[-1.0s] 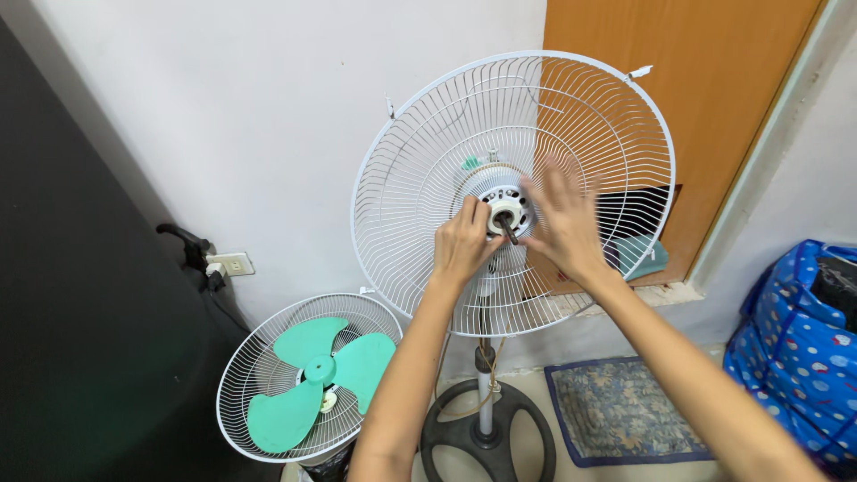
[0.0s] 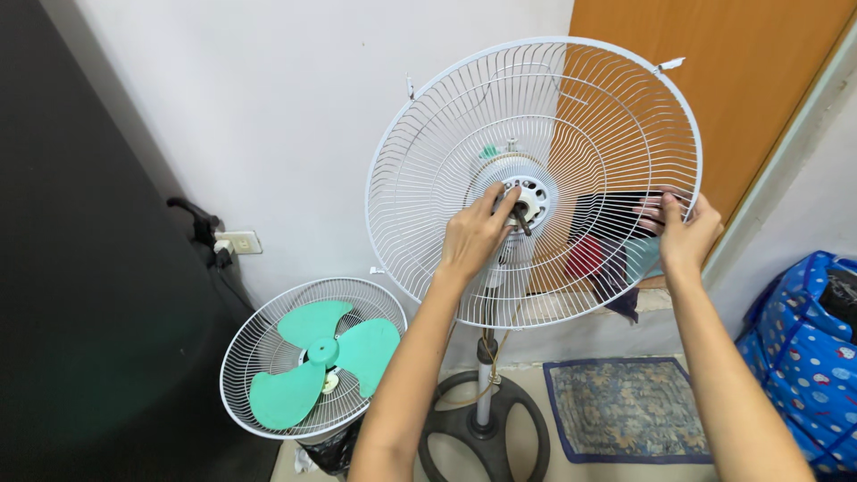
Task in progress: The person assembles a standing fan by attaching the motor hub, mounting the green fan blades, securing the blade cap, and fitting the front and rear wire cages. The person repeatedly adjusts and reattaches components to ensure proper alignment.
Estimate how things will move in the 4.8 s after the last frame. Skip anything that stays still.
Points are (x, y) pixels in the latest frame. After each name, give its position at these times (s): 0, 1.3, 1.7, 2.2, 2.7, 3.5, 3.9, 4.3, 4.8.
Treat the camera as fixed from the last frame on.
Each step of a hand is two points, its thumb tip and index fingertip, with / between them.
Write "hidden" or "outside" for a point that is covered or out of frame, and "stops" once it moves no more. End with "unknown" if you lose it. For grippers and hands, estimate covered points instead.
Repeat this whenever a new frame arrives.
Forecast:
white plastic locking ring nut: (517, 209) (516, 212) (521, 207) (524, 207) (521, 211) (520, 209) (521, 210) (521, 213) (518, 232)
left hand: (510, 227)/(516, 189) (512, 221)/(532, 185) (509, 218)/(515, 191) (511, 218)/(512, 194) (531, 218)/(502, 205) (515, 228)/(529, 187) (527, 223)/(510, 191) (538, 221)/(505, 206) (531, 241)/(501, 212)

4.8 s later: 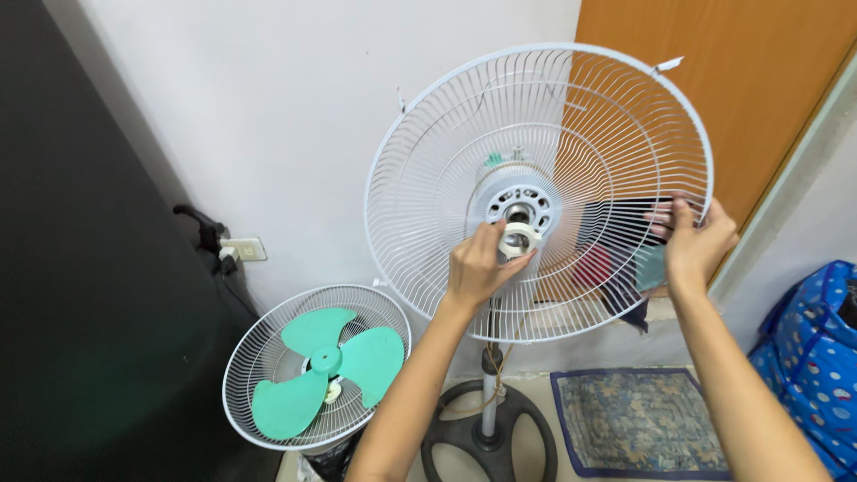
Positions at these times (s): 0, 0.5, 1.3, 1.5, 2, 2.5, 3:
white rear wire fan cage: (536, 194) (552, 181) (541, 180) (546, 180) (543, 192) (535, 193) (566, 226)
white plastic locking ring nut: (518, 241) (476, 268) (374, 367) (358, 383) (327, 413) stops
left hand: (532, 250)/(501, 221) (491, 276)/(455, 245) (334, 400)/(325, 389) (333, 393)/(325, 385) (385, 292)/(375, 274) (382, 295)/(393, 276) (359, 335)/(384, 294)
right hand: (681, 198)/(673, 192) (688, 200)/(684, 194) (691, 208)/(676, 200) (686, 209)/(680, 200) (678, 208)/(677, 203) (675, 206)/(667, 204) (725, 252)/(717, 242)

